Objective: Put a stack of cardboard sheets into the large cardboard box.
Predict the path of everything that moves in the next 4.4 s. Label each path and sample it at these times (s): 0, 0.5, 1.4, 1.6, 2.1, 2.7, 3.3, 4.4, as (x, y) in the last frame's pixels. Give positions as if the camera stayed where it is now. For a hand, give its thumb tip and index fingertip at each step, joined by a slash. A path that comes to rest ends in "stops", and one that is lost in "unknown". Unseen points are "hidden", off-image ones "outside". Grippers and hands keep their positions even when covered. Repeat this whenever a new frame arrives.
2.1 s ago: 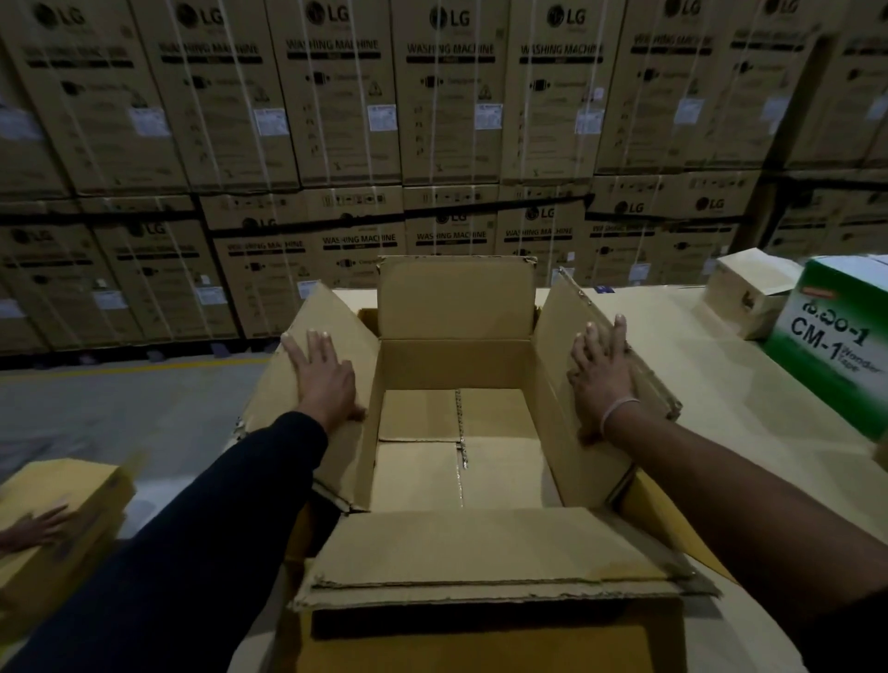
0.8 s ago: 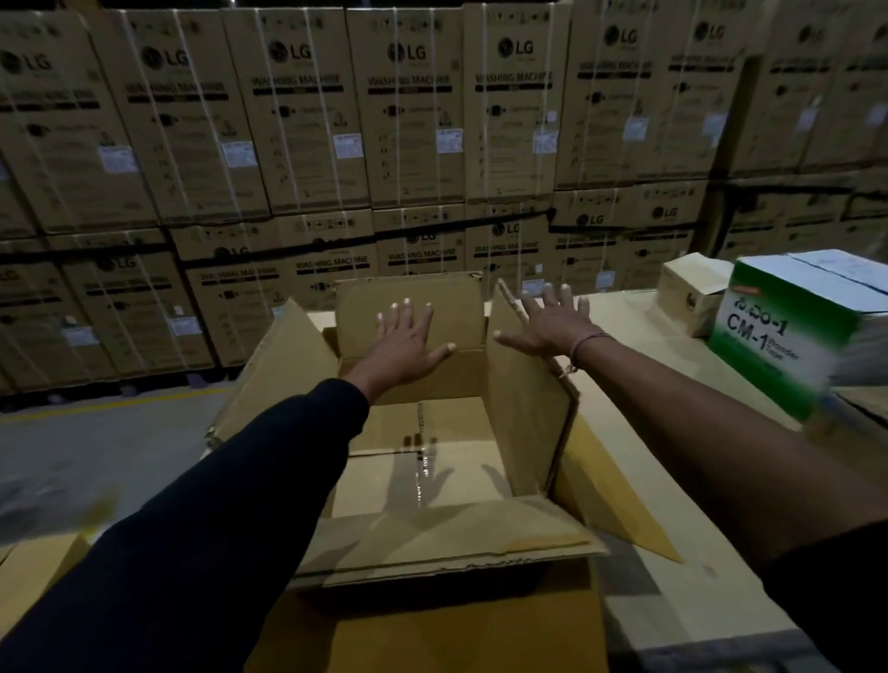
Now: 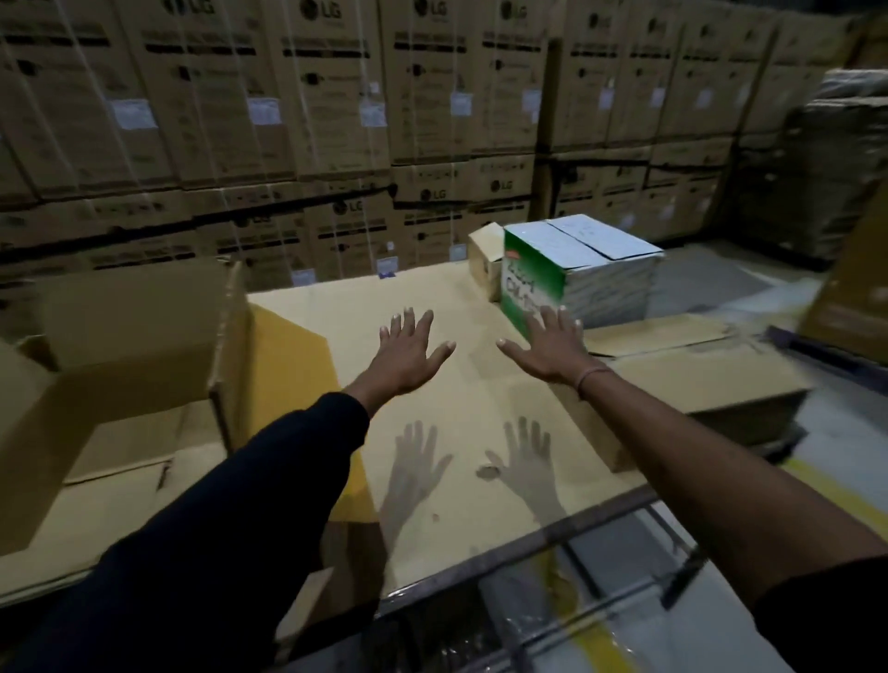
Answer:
flat brown cardboard box with torn flaps: (680, 386) (680, 386) (679, 386) (674, 390) (654, 399) (574, 426) (534, 431) (476, 388)
left hand: (450, 342)/(427, 310) (598, 369)/(572, 343) (639, 334)/(615, 322) (634, 343)/(608, 329) (613, 363)/(580, 346) (536, 404)/(494, 391) (511, 430)/(445, 409) (468, 403)/(394, 397)
right hand: (499, 339)/(527, 311) (636, 369)/(649, 346) (662, 377)/(690, 362) (667, 385)/(692, 368) (660, 405)/(682, 382) (596, 427)/(608, 397) (568, 424)/(605, 403) (516, 392)/(527, 356)

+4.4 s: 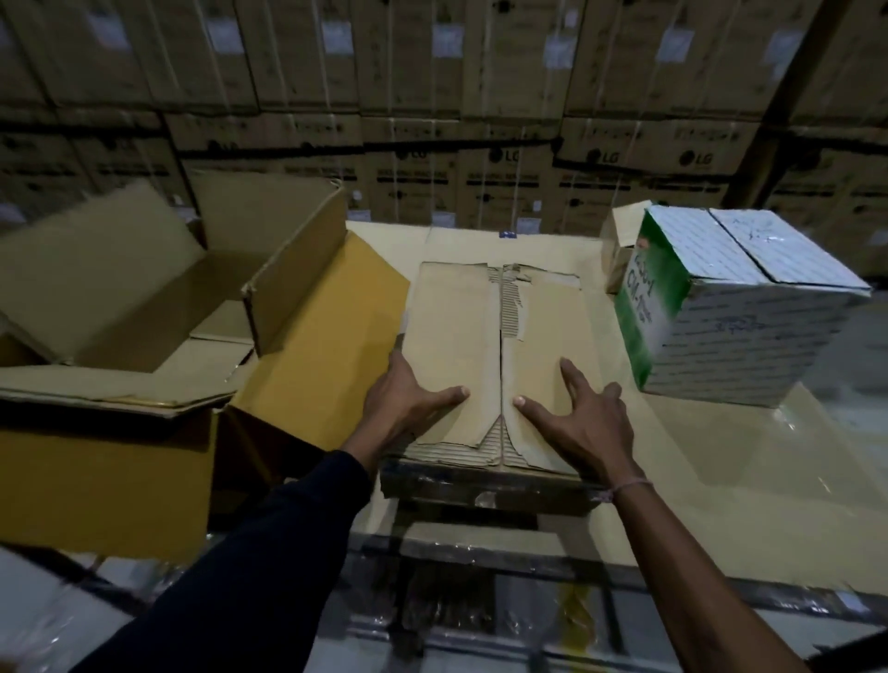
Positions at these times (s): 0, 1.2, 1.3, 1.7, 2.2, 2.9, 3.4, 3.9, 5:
flat brown cardboard box with torn flaps: (499, 375) outside outside outside (90, 200) (168, 303) (168, 306) (168, 304) (155, 303)
left hand: (467, 386)/(405, 354) (199, 67)/(147, 3) (149, 40)/outside (42, 76)/outside (106, 223)/(93, 205) (171, 322)/(153, 304) (196, 324)/(222, 307) (195, 315)/(222, 294) (102, 286)/(128, 263)
right hand: (520, 395)/(567, 360) (262, 66)/outside (228, 50)/outside (127, 100)/(174, 30) (159, 235)/(215, 202) (185, 340)/(257, 311) (172, 341)/(240, 305) (187, 317)/(250, 284) (268, 301)/(271, 295)

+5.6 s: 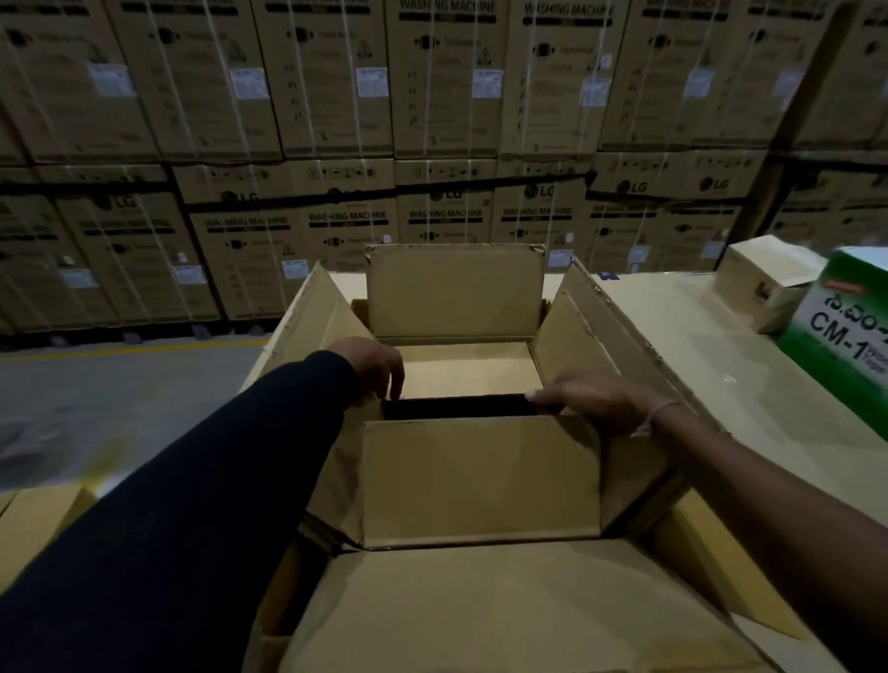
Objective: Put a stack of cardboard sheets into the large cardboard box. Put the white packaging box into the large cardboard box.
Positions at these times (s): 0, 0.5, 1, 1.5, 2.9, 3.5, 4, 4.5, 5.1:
flat brown cardboard box with torn flaps: (468, 437) (462, 458) (461, 451) (463, 448) (456, 452) (456, 454) (466, 459) (488, 442) (488, 442)
left hand: (390, 398)/(389, 403) (435, 419)/(435, 366) (415, 346)/(430, 313) (418, 395)/(425, 351) (371, 455)/(361, 404) (382, 445)/(377, 395) (445, 427)/(430, 359) (635, 378)/(603, 303) outside/(876, 326)
right hand: (527, 393)/(547, 424) (575, 576)/(537, 494) (556, 525)/(541, 484) (514, 470)/(528, 408) (580, 443)/(580, 372) (564, 430)/(567, 365) (576, 408)/(580, 338) (695, 369)/(714, 308) outside

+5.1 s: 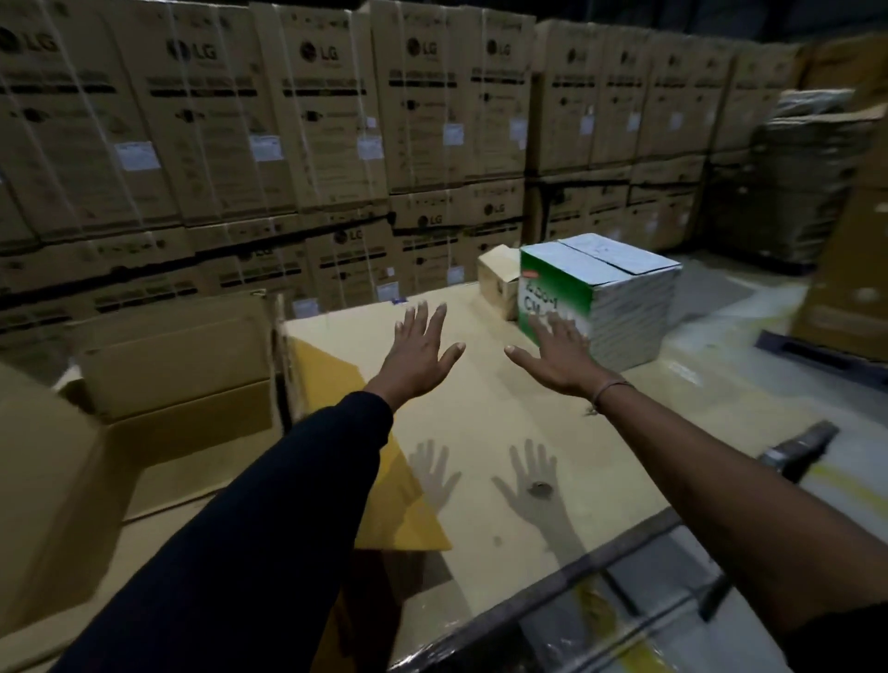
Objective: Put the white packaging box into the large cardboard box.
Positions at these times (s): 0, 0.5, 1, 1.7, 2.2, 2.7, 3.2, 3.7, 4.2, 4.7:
white and green CM-1 tape box: (597, 298) (597, 298) (597, 298) (582, 318) (580, 326) (553, 362) (537, 360) (481, 278) (399, 154) (289, 75)
left hand: (459, 343)/(439, 304) (540, 309)/(520, 286) (594, 278)/(571, 258) (622, 270)/(580, 261) (623, 282)/(583, 269) (592, 318)/(569, 315) (594, 328)/(565, 313) (548, 265)/(513, 232) (426, 201)/(395, 147) (243, 155)/(172, 82)
right hand: (509, 346)/(532, 313) (599, 315)/(616, 290) (627, 280)/(639, 260) (638, 263)/(647, 250) (648, 274)/(652, 256) (640, 299)/(630, 293) (653, 310)/(634, 281) (621, 245)/(612, 200) (497, 185)/(526, 123) (340, 143)/(385, 73)

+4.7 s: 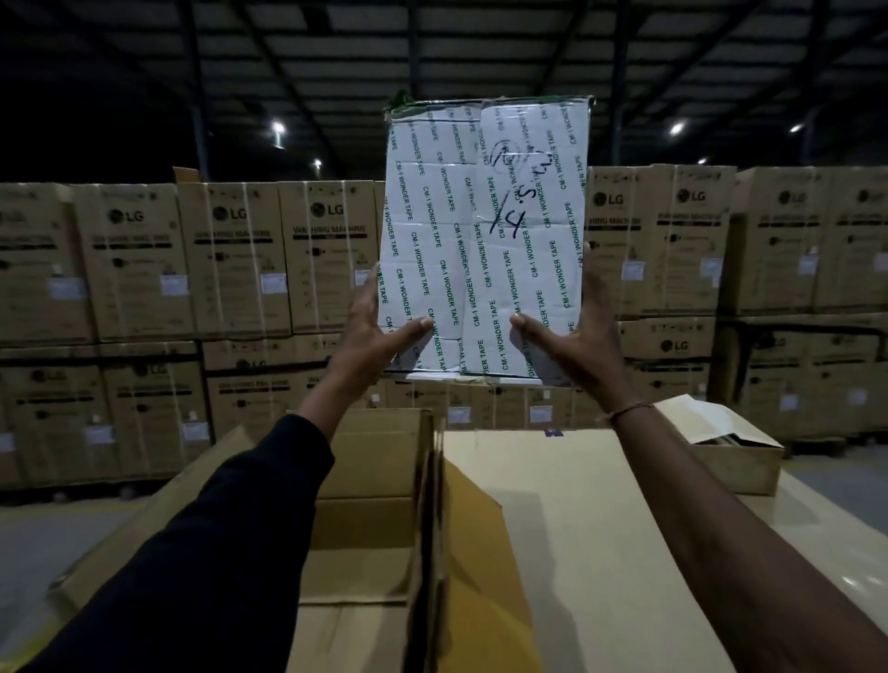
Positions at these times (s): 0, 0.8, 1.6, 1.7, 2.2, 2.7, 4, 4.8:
white and green CM-1 tape box: (483, 243) (240, 415) (259, 534) (261, 541) (270, 566) (278, 561) (281, 565) (306, 553)
left hand: (432, 322)/(396, 266) (190, 398)/(199, 364) (224, 483)/(223, 488) (227, 491)/(228, 493) (240, 550)/(254, 519) (243, 535)/(246, 496) (204, 475)/(226, 439) (293, 572)/(317, 534)
right hand: (517, 318)/(570, 258) (285, 394)/(330, 347) (301, 480)/(314, 449) (302, 485)/(318, 456) (293, 541)/(320, 503) (267, 540)/(315, 476) (360, 540)/(392, 500) (348, 549)/(383, 504)

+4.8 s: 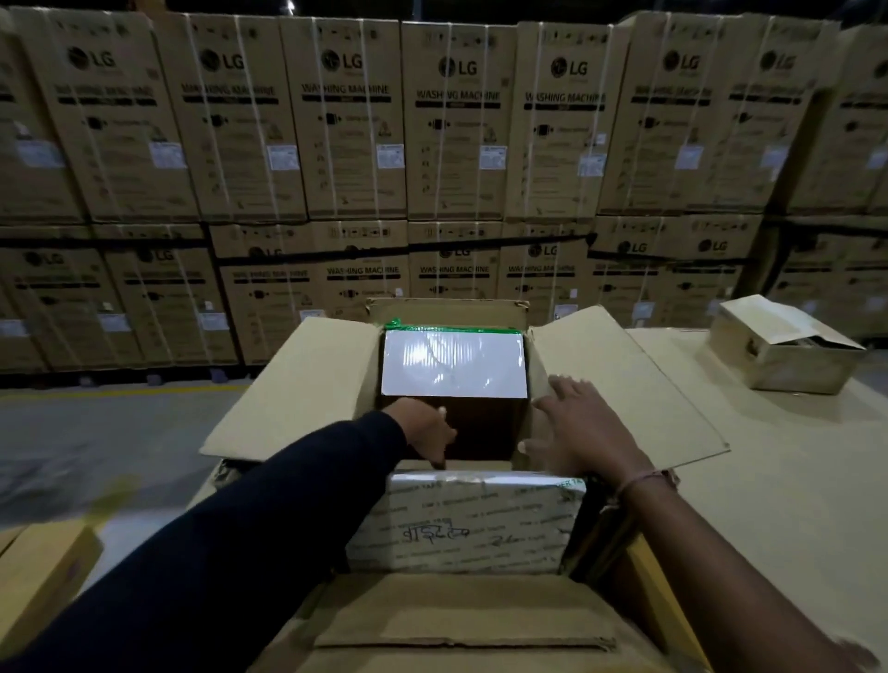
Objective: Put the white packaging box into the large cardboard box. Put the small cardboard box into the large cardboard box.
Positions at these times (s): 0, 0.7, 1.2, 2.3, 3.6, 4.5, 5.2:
white and green CM-1 tape box: (461, 444) (462, 444) (462, 432) (442, 458) (378, 388) (378, 388) hidden
left hand: (444, 462)/(450, 425) (457, 356)/(457, 306) (424, 352)/(428, 314) (356, 415)/(368, 383) (663, 395)/(635, 338) outside/(886, 374) (871, 388)/(835, 355)
right hand: (517, 442)/(534, 397) (517, 442)/(526, 396) (493, 430)/(528, 467) (475, 592)/(473, 500) (744, 421)/(767, 368) outside outside

